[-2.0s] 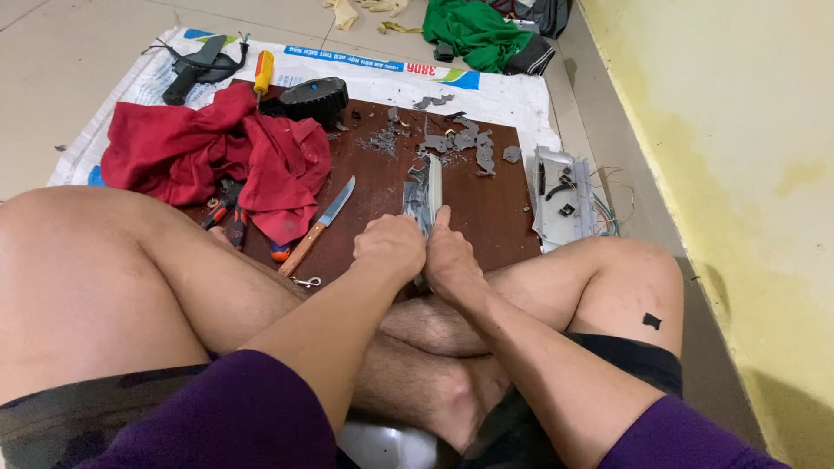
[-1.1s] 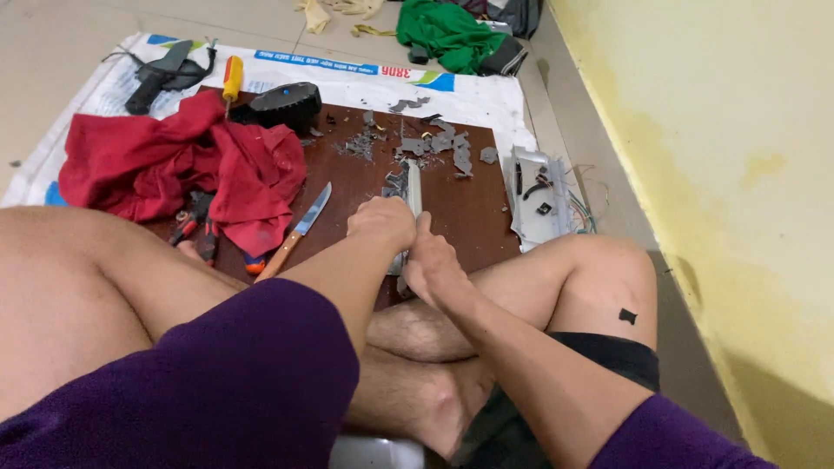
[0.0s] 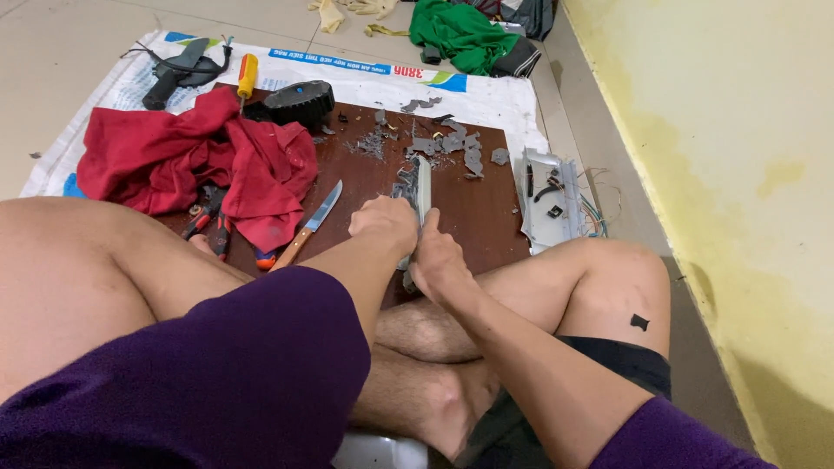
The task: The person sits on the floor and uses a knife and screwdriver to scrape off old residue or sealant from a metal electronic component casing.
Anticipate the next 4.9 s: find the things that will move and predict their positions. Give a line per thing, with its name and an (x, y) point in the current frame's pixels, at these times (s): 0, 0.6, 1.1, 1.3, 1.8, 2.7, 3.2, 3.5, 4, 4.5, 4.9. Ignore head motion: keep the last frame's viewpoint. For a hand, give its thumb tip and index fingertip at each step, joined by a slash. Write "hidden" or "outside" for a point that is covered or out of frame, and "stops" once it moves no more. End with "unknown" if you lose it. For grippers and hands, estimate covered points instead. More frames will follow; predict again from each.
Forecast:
blue-handled screwdriver: hidden hidden hidden (385, 189) hidden hidden hidden hidden hidden (371, 227) (393, 257)
left hand: (396, 231)/(392, 230) (393, 221)/(387, 232) (396, 230)/(394, 236) (389, 214)/(384, 222) (388, 210)/(382, 235) (388, 228)/(387, 225) (413, 237)/(407, 226) (397, 231)/(390, 216) (370, 235)/(376, 217) (338, 251)/(357, 245) (365, 273)/(387, 269)
right hand: (422, 260)/(435, 216) (428, 256)/(443, 209) (428, 257)/(446, 211) (423, 258)/(440, 214) (420, 262)/(433, 210) (427, 255)/(439, 213) (426, 259)/(438, 216) (419, 260)/(438, 219) (431, 256)/(439, 216) (467, 244)/(468, 224) (466, 240)/(463, 222)

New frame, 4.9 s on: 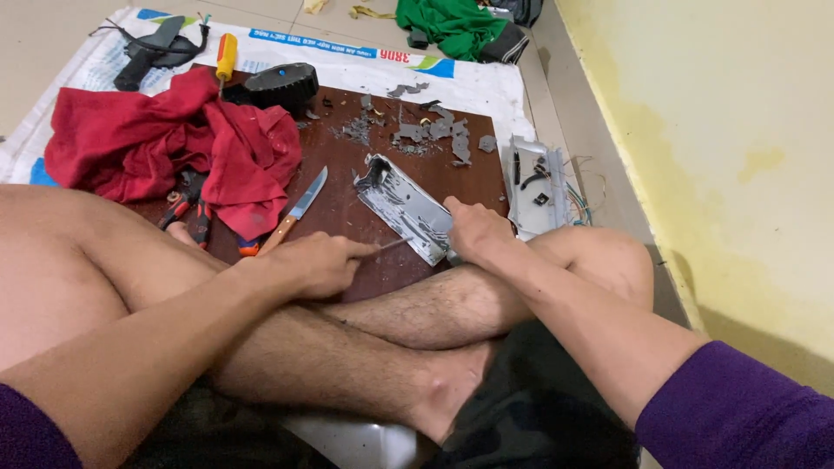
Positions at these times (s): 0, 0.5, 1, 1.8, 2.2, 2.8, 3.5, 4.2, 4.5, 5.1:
wooden-handled knife: (292, 216) (292, 216) (292, 216) (292, 216) (297, 204) (304, 186) (331, 229) (332, 229) (337, 231) (336, 235)
blue-handled screwdriver: (383, 248) (379, 241) (304, 185) (349, 199) stops
left hand: (353, 264)/(376, 261) (341, 262)/(373, 255) (286, 205)/(280, 224) (253, 198)/(246, 192) (319, 209)/(305, 205) (313, 214)/(300, 213) (351, 228)/(341, 227) (343, 228)/(334, 238) (355, 234)/(335, 244) (350, 238)/(333, 249)
right hand: (454, 232)/(451, 214) (458, 232)/(453, 215) (456, 236)/(462, 228) (473, 234)/(469, 229) (460, 239)/(464, 224) (448, 236)/(462, 221) (455, 232)/(454, 218) (457, 228)/(449, 217) stops

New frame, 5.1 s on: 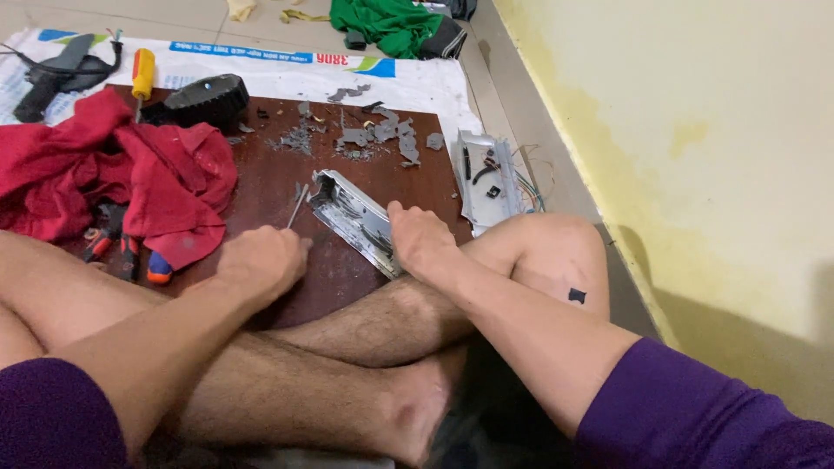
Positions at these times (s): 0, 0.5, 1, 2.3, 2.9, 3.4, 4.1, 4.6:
wooden-handled knife: (263, 261) (266, 264) (217, 243) (229, 250) (230, 249) (225, 247) (227, 247) (239, 255)
left hand: (300, 257)/(285, 268) (308, 256)/(292, 268) (278, 234)/(277, 226) (291, 233)/(277, 240) (279, 233)/(274, 240) (280, 230)/(271, 238) (285, 245)/(273, 249) (304, 248)/(285, 253)

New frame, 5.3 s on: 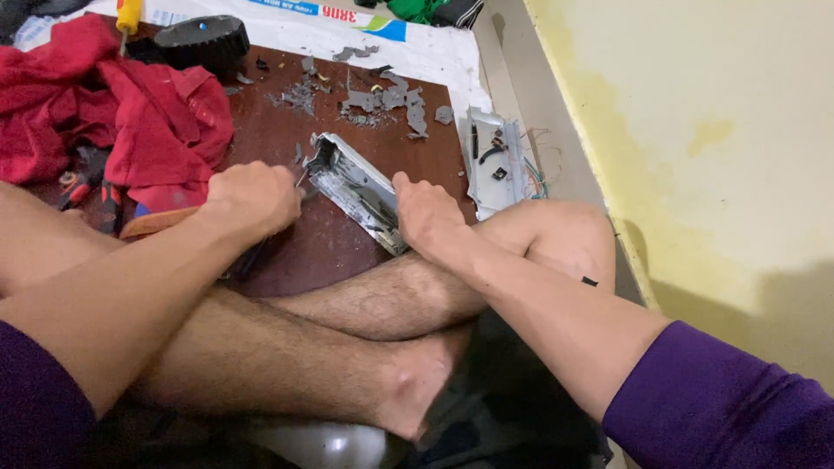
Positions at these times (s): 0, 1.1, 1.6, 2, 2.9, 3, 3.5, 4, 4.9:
wooden-handled knife: (216, 210) (255, 232) (252, 225) (257, 227) (272, 227) (260, 221) (237, 183) (231, 120) (255, 172)
left hand: (289, 195)/(272, 197) (331, 226)/(310, 227) (323, 218)/(308, 223) (326, 224)/(310, 233) (338, 220)/(324, 219) (320, 200)/(304, 210) (300, 194)/(297, 198) (308, 173)/(294, 169) (328, 198)/(316, 206)
right hand: (414, 212)/(407, 200) (414, 212)/(408, 199) (410, 212)/(406, 200) (409, 212)/(405, 202) (407, 205)/(403, 198) (405, 206)/(400, 198) (409, 207)/(401, 195) (401, 199)/(396, 192) (398, 200)/(395, 190)

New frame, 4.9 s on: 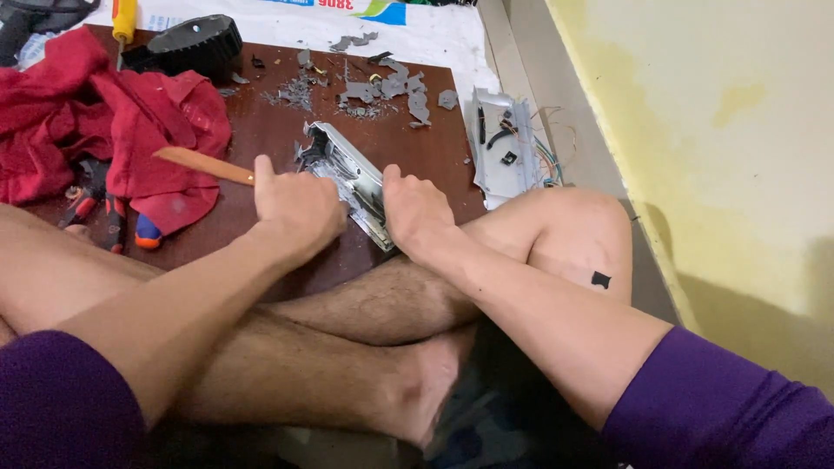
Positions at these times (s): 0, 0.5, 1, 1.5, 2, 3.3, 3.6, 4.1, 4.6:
silver metal casing: (349, 182) (348, 180) (349, 182) (343, 177) (345, 177) (356, 117) (386, 83) (364, 202) (359, 190)
wooden-handled knife: (254, 179) (241, 164) (239, 172) (253, 171) (254, 170) (210, 207) (218, 208) (255, 194) (255, 172)
left hand: (328, 201)/(317, 209) (307, 185)/(297, 194) (304, 185)/(299, 199) (318, 191)/(314, 200) (317, 187)/(313, 197) (291, 192)/(283, 202) (290, 184)/(291, 187) (319, 204)/(320, 208) (316, 197)/(317, 201)
right hand: (400, 200)/(397, 190) (396, 196)/(393, 188) (399, 202)/(395, 191) (393, 193)/(388, 191) (395, 193)/(389, 190) (412, 165)/(406, 138) (431, 150)/(429, 120) (430, 208)/(410, 197) (428, 208)/(408, 188)

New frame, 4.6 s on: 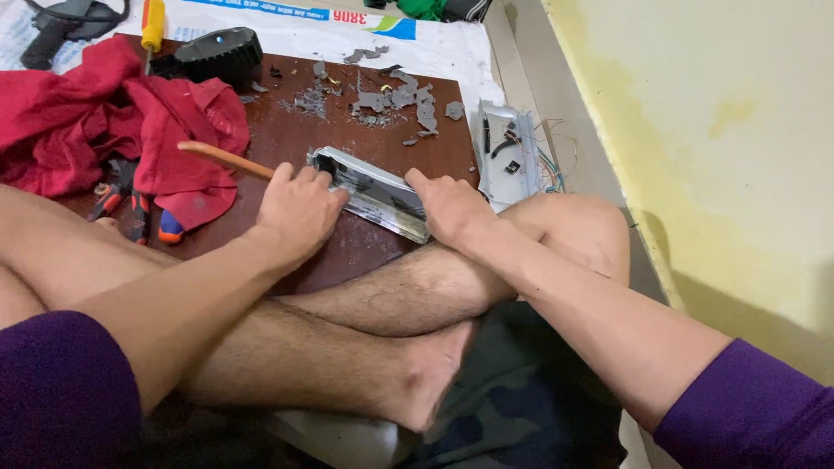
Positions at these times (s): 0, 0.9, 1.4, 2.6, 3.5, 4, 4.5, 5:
wooden-handled knife: (272, 175) (274, 168) (275, 168) (272, 218) (255, 223) (244, 213) (240, 211) (231, 214)
left hand: (331, 200)/(331, 204) (323, 201)/(335, 202) (325, 202)/(336, 203) (336, 219)/(332, 228) (317, 213)/(311, 223) (300, 203)/(296, 212) (300, 195)/(295, 207) (290, 196)/(284, 210)
right hand: (440, 212)/(421, 193) (433, 214)/(418, 194) (435, 215)/(417, 196) (431, 213)/(415, 200) (428, 212)/(415, 202) (421, 212)/(416, 210) (425, 208)/(416, 199) (417, 206)/(418, 194)

